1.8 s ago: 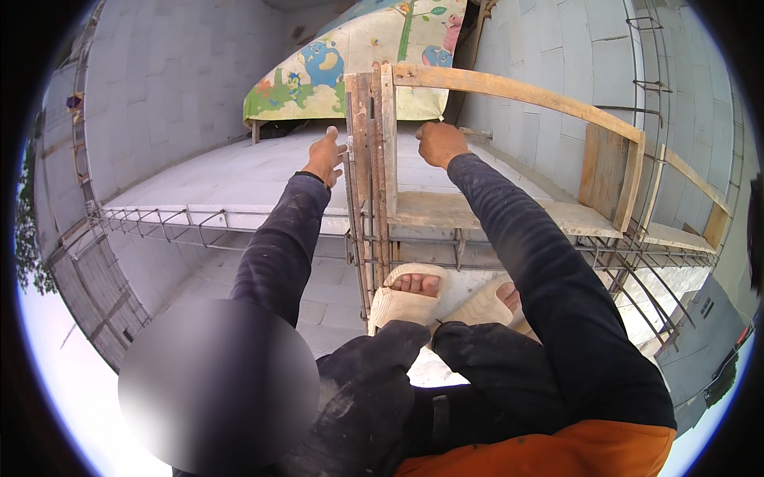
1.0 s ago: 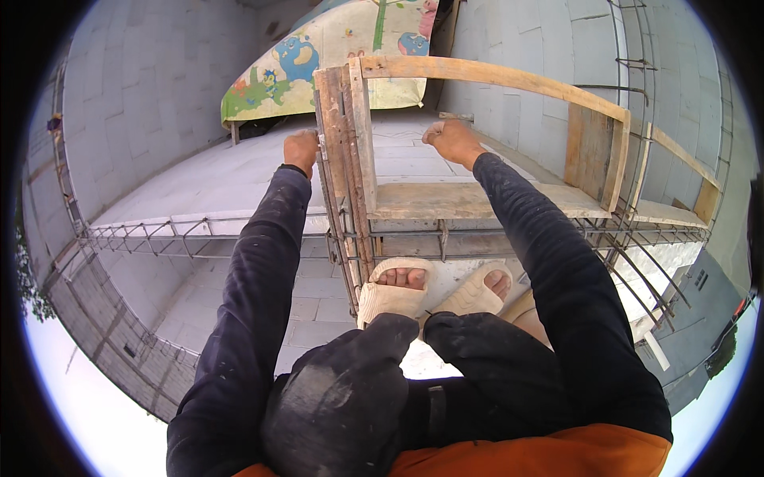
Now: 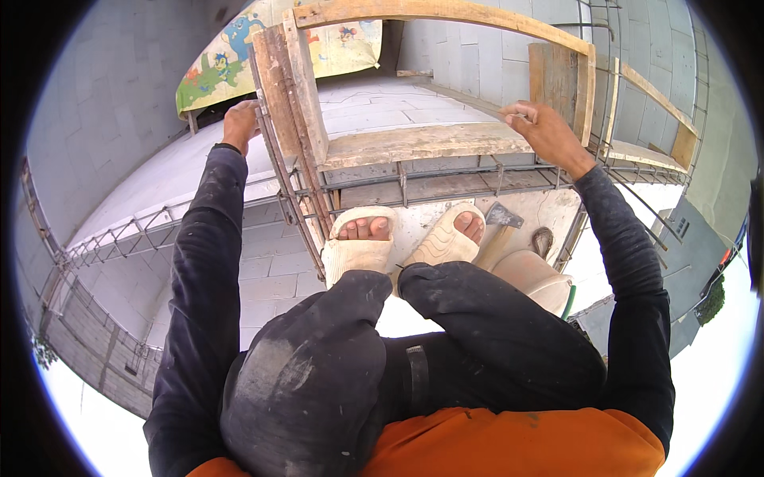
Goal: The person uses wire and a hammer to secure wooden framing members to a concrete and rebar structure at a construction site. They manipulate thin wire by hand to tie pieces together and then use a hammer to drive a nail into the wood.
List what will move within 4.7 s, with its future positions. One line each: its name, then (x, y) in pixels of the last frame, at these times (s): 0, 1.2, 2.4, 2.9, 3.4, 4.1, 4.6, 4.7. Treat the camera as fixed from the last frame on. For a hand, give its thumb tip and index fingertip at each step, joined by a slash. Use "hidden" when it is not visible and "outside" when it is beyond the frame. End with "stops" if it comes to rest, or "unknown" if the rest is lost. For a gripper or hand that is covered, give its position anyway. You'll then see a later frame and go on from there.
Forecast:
thin tie wire: hidden hidden hidden (292, 66) (288, 60) (282, 64) (287, 56) (280, 53)
left hand: (256, 103)/(264, 102) (129, 164)/(135, 155) (279, 110)/(274, 88) (295, 84)/(287, 65) (284, 78)/(281, 65) (271, 66)/(272, 61) (269, 62)/(270, 56) (266, 58)/(266, 52)
right hand: (507, 119)/(502, 118) (338, 57)/(349, 63) (293, 71)/(291, 69) (298, 50)/(292, 50) (297, 53)/(287, 50) (293, 79)/(302, 68) (313, 59)/(310, 51) (309, 61)/(308, 51)

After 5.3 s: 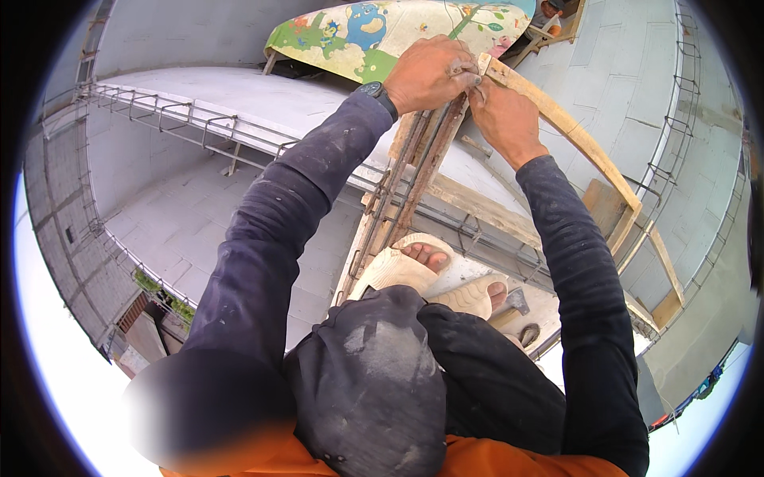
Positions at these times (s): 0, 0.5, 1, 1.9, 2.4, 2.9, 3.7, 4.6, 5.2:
thin tie wire: (475, 81) (480, 85) (483, 95) (485, 88) (484, 72) (475, 70) (455, 76) (476, 78) (429, 96)
left hand: (472, 75)/(473, 68) (473, 101)/(473, 85) (474, 98)/(477, 89) (470, 98)/(473, 89) (448, 76)/(436, 54) (432, 65)/(437, 76) (430, 62)/(437, 71) (421, 79)/(422, 92) (417, 104)/(420, 107)
right hand: (474, 89)/(482, 91) (475, 94)/(471, 99) (486, 109)/(491, 118) (489, 102)/(491, 110) (501, 84)/(505, 87) (501, 80)/(503, 89) (470, 93)/(470, 109) (500, 90)/(493, 103) (468, 97)/(465, 113)

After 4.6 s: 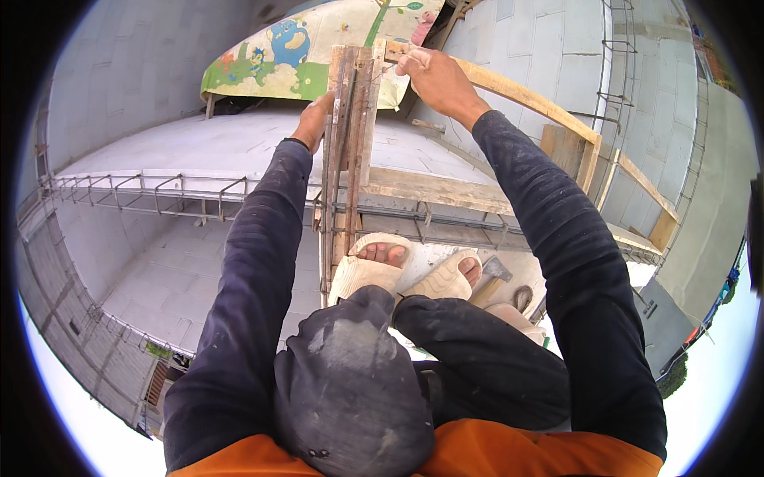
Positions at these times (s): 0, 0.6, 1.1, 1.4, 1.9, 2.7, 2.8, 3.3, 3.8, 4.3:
thin tie wire: (380, 68) (341, 101) (396, 74) (398, 70) (331, 118) (367, 162) (366, 163) (366, 154) (370, 134) (356, 124)
left hand: (331, 87)/(340, 97) (337, 111)/(343, 112) (345, 112)/(347, 116) (347, 111)/(350, 113) (333, 109)/(338, 117) (334, 120)/(338, 133) stops
right hand: (398, 72)/(399, 87) (369, 92)/(374, 107) (410, 83)/(416, 90) (406, 75)/(411, 86) (363, 118)/(371, 121) (358, 180)/(365, 168) (356, 181)/(365, 169) (356, 184)/(367, 178) (370, 132)/(381, 120) (357, 124)/(368, 126)

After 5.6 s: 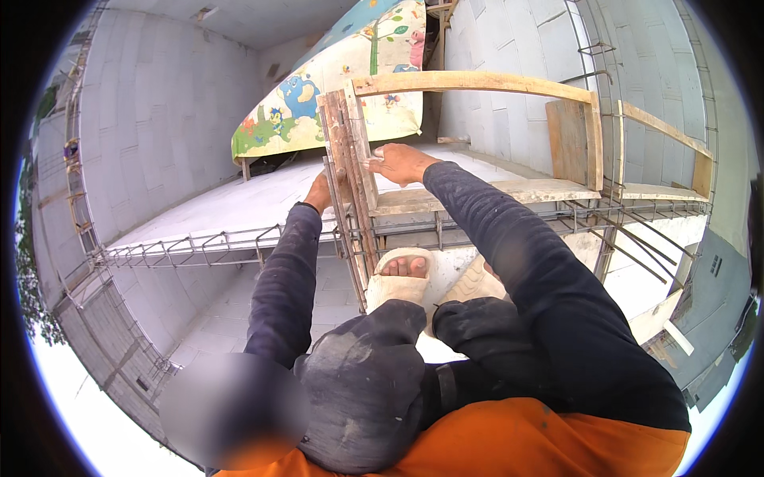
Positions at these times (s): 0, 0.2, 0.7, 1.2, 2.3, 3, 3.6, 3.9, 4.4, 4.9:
thin tie wire: (369, 161) (363, 161) (347, 160) (328, 159) hidden (311, 160) (295, 172) (314, 167) stops
left hand: (349, 168)/(350, 171) (354, 174)/(352, 171) (342, 135)/(322, 110) (332, 139)/(332, 118) (349, 155)/(346, 147) (340, 160)/(340, 160) (310, 151)/(310, 146) (365, 177)/(334, 152) (371, 186)/(315, 147) (366, 191)/(313, 147)
right hand: (373, 164)/(388, 160) (451, 156)/(459, 141) (470, 192)/(476, 182) (466, 199)/(480, 190) (366, 155)/(382, 152) (360, 155)/(374, 144) (357, 167)/(365, 154) stops

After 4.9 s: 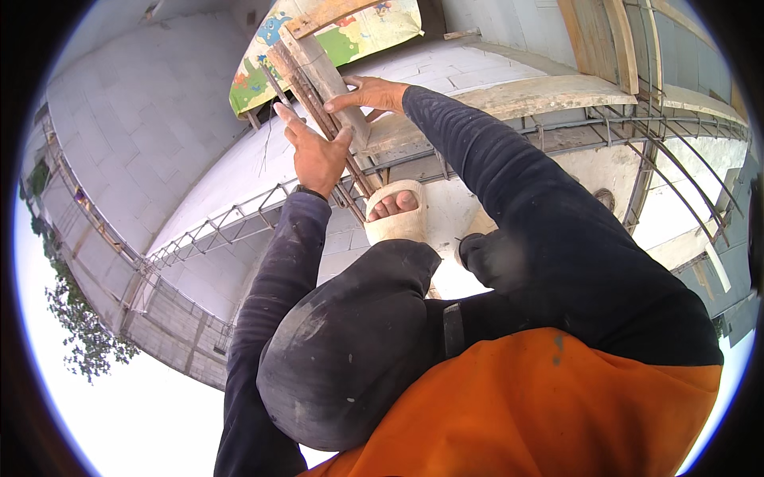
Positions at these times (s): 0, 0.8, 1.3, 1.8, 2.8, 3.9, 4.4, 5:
left hand: (345, 132)/(271, 110) (352, 128)/(279, 110) (352, 127)/(280, 106) (353, 123)/(280, 101) (337, 123)/(277, 100) (326, 119)/(271, 93) (322, 121)/(271, 96) (344, 123)/(276, 95)
right hand: (326, 112)/(337, 85) (329, 109)/(341, 85) (332, 104)/(341, 86) (365, 122)/(378, 115) (632, 203)/(620, 192) (574, 243)/(573, 236) (573, 230)/(576, 227) (582, 240)/(584, 240)

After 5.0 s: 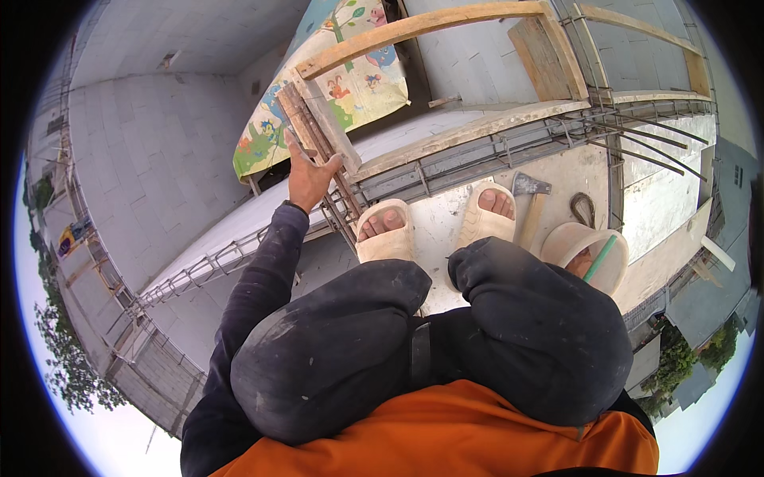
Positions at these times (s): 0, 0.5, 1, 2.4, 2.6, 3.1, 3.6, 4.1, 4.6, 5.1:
left hand: (344, 156)/(289, 129) (347, 158)/(294, 135) (344, 160)/(293, 136) (340, 157)/(291, 133) (340, 157)/(291, 134) (339, 158)/(293, 135) (340, 158)/(293, 134) (262, 92)/(255, 61) (387, 52)/(381, 28) (387, 50)/(380, 32)
right hand: (574, 256)/(577, 257) (543, 251)/(544, 252) (518, 240)/(519, 243) (528, 258)/(529, 261) (528, 257)/(529, 261) (535, 253)/(536, 256) (543, 251)/(544, 255) (629, 192)/(629, 188) (573, 71)/(582, 68) (574, 71)/(575, 67)

